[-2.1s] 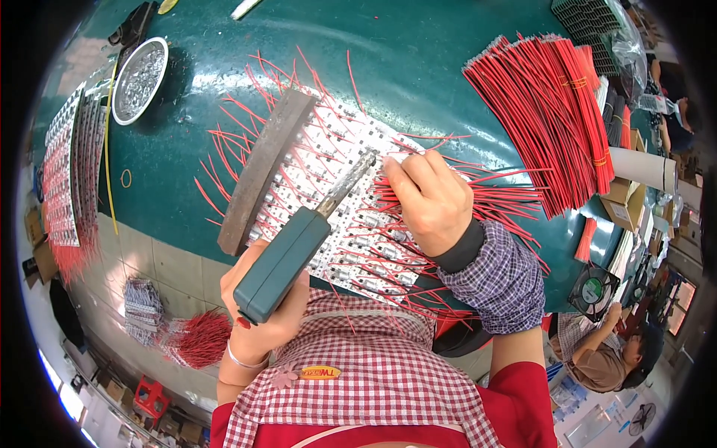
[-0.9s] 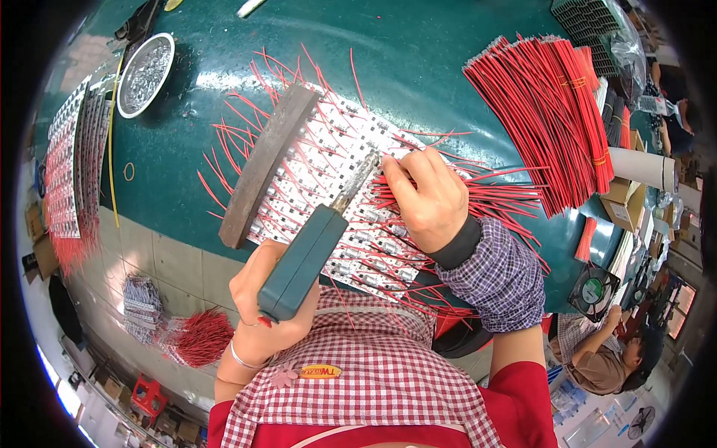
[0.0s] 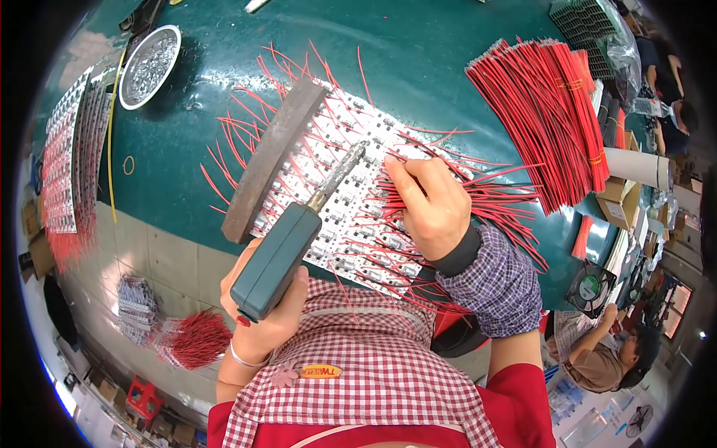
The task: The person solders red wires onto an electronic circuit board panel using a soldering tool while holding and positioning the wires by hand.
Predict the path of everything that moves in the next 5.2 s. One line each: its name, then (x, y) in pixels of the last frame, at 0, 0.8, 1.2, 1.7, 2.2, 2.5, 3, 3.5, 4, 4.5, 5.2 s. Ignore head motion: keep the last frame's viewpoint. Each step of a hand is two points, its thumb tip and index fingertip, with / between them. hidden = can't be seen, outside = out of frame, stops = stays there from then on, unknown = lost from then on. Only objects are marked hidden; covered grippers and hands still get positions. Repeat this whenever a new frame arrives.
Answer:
teal soldering gun: (286, 249) (303, 255) (306, 256) (294, 261) (315, 263) (323, 268) (295, 271) (283, 268) (287, 270) (301, 272) (297, 274)
small bunch of red wires: (478, 198) (475, 203) (474, 203) (474, 204) (472, 204) (471, 203) (474, 205) (472, 212) (471, 216) (469, 214) (466, 212)
left hand: (298, 273)/(291, 252) (305, 278)/(300, 262) (305, 279)/(300, 265) (299, 285)/(296, 271) (307, 290)/(302, 273) (312, 282)/(307, 278) (298, 292)/(295, 273) (292, 289)/(287, 267) (293, 291)/(288, 272) (298, 293)/(292, 277) (296, 294)/(291, 282)
right hand: (416, 192)/(390, 157) (407, 195)/(388, 168) (406, 194)/(388, 168) (405, 194)/(386, 168) (404, 194)/(385, 168) (399, 194)/(385, 168) (406, 194)/(389, 169) (401, 205)/(386, 169) (407, 210)/(382, 182) (400, 208)/(380, 185) (391, 209)/(377, 186)

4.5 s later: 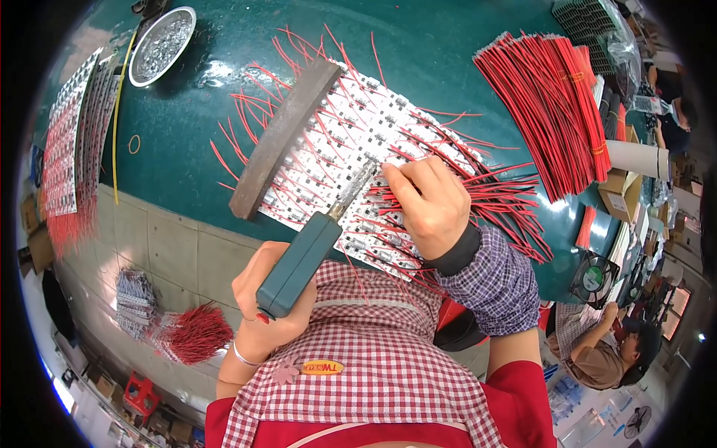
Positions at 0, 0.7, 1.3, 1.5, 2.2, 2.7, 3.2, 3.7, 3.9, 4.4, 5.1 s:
teal soldering gun: (308, 253) (304, 255) (315, 260) (320, 263) (311, 263) (316, 260) (296, 264) (284, 262) (285, 262) (287, 263) (295, 266)
small bunch of red wires: (477, 195) (475, 193) (475, 193) (473, 194) (471, 196) (471, 195) (469, 194) (476, 199) (470, 201) (464, 205) (466, 208)
left hand: (304, 276)/(299, 258) (302, 277)/(297, 263) (308, 282)/(303, 264) (312, 284)/(307, 268) (306, 284)/(302, 266) (309, 284)/(304, 268) (299, 286)/(296, 271) (290, 283)/(287, 265) (289, 281)/(287, 264) (290, 283)/(285, 265) (294, 287)/(288, 268)
right hand: (409, 190)/(390, 165) (400, 191)/(387, 166) (400, 191)/(387, 166) (398, 195)/(386, 166) (399, 196)/(387, 166) (396, 198)/(385, 167) (394, 195)/(387, 170) (415, 206)/(389, 176) (413, 202)/(380, 160) (409, 205)/(381, 163) (401, 209)/(380, 182)

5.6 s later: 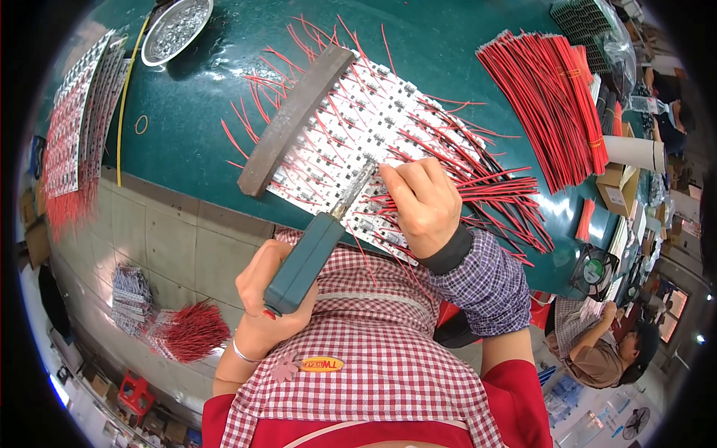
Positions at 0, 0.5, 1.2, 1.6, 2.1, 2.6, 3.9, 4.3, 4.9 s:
teal soldering gun: (313, 251) (301, 256) (314, 257) (276, 268) (115, 286) (302, 254) (290, 257) (288, 256) (290, 265)
small bunch of red wires: (468, 192) (467, 191) (465, 191) (464, 190) (463, 189) (465, 190) (506, 216) (490, 233) (461, 226)
left hand: (302, 275)/(299, 261) (299, 274)/(298, 265) (308, 278)/(302, 267) (273, 284)/(259, 266) (170, 301)/(134, 268) (302, 275)/(299, 259) (296, 278)/(294, 260) stops
right hand: (403, 193)/(387, 165) (403, 192)/(386, 166) (403, 193)/(383, 167) (401, 191)/(383, 166) (406, 192)/(385, 167) (395, 188)/(385, 168) (474, 216)/(469, 182) (429, 207)/(416, 161) (402, 208)/(377, 177)

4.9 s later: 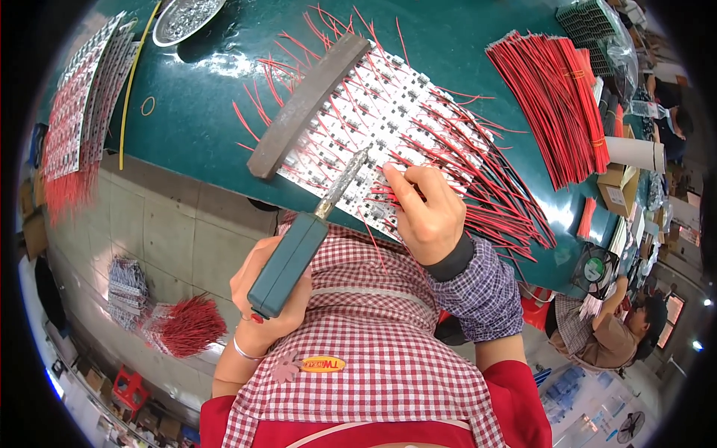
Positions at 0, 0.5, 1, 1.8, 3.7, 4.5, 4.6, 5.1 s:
teal soldering gun: (296, 253) (298, 255) (300, 254) (310, 255) (284, 264) (289, 269) (291, 270) (301, 267)
left hand: (299, 270)/(297, 252) (302, 272)/(300, 254) (303, 273)/(301, 256) (303, 278)/(301, 262) (290, 282)/(289, 267) (294, 285)/(290, 270) (294, 286)/(291, 271) (296, 288)/(292, 276)
right hand: (410, 198)/(388, 165) (407, 198)/(395, 172) (403, 192)/(390, 172) (400, 196)/(390, 173) (409, 200)/(387, 164) (394, 204)/(379, 186) stops

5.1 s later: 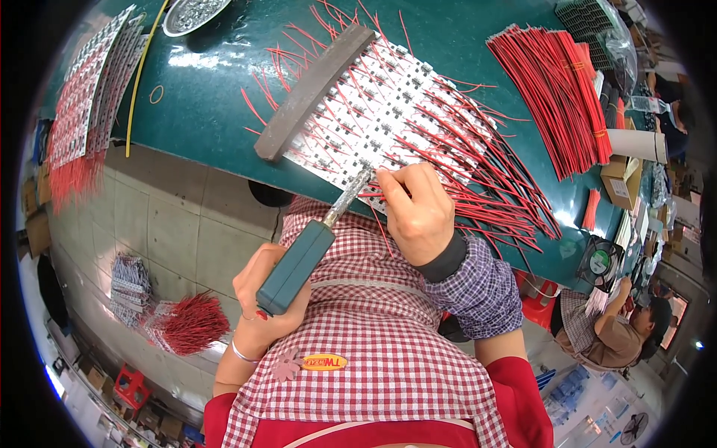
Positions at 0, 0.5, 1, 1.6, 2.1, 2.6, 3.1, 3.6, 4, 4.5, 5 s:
teal soldering gun: (304, 255) (297, 260) (301, 258) (310, 260) (305, 258) (289, 262) (276, 262) (275, 264) (284, 268) (295, 267) (291, 267)
small bunch of red wires: (463, 207) (461, 206) (461, 207) (459, 207) (459, 205) (465, 207) (459, 213) (457, 217) stops
right hand: (393, 190)/(382, 170) (388, 193)/(383, 170) (390, 195)/(382, 173) (387, 196)/(382, 172) (389, 193)/(378, 171) (397, 191)/(383, 170) (392, 198)/(371, 170) (389, 201)/(371, 184) (386, 204)/(370, 187) stops

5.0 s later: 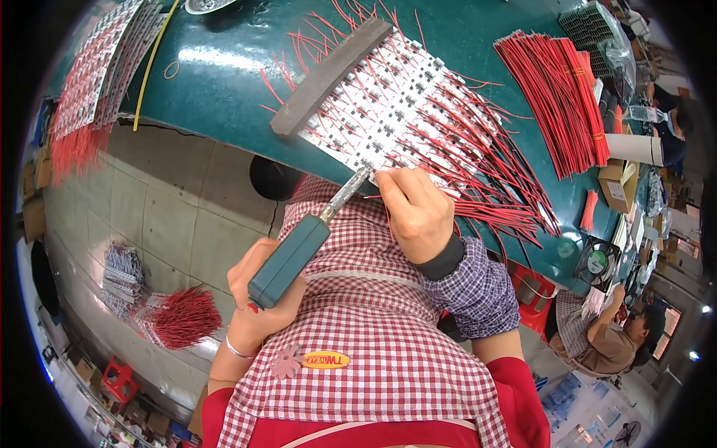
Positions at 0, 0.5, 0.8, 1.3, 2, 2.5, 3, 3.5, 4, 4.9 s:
teal soldering gun: (297, 251) (295, 255) (295, 254) (304, 250) (297, 253) (298, 254) (304, 255) (298, 252) (278, 257) (146, 105)
small bunch of red wires: (462, 209) (463, 209) (464, 207) (462, 208) (461, 207) (462, 208) (464, 207) (461, 207) (461, 206) (646, 180)
left hand: (294, 271)/(293, 257) (291, 274)/(291, 258) (293, 273)/(291, 256) (298, 269)/(296, 258) (294, 270)/(294, 256) (294, 275)/(293, 258) (298, 274)/(294, 262) (300, 270)/(297, 259) (292, 277)/(288, 262) (164, 118)/(169, 101)
right hand: (392, 194)/(382, 175) (396, 191)/(382, 177) (397, 189)/(383, 176) (396, 190)/(381, 174) (394, 192)/(384, 174) (391, 190)/(383, 175) (393, 193)/(383, 176) (394, 199)/(383, 173) (394, 202)/(385, 174) (612, 87)/(616, 72)

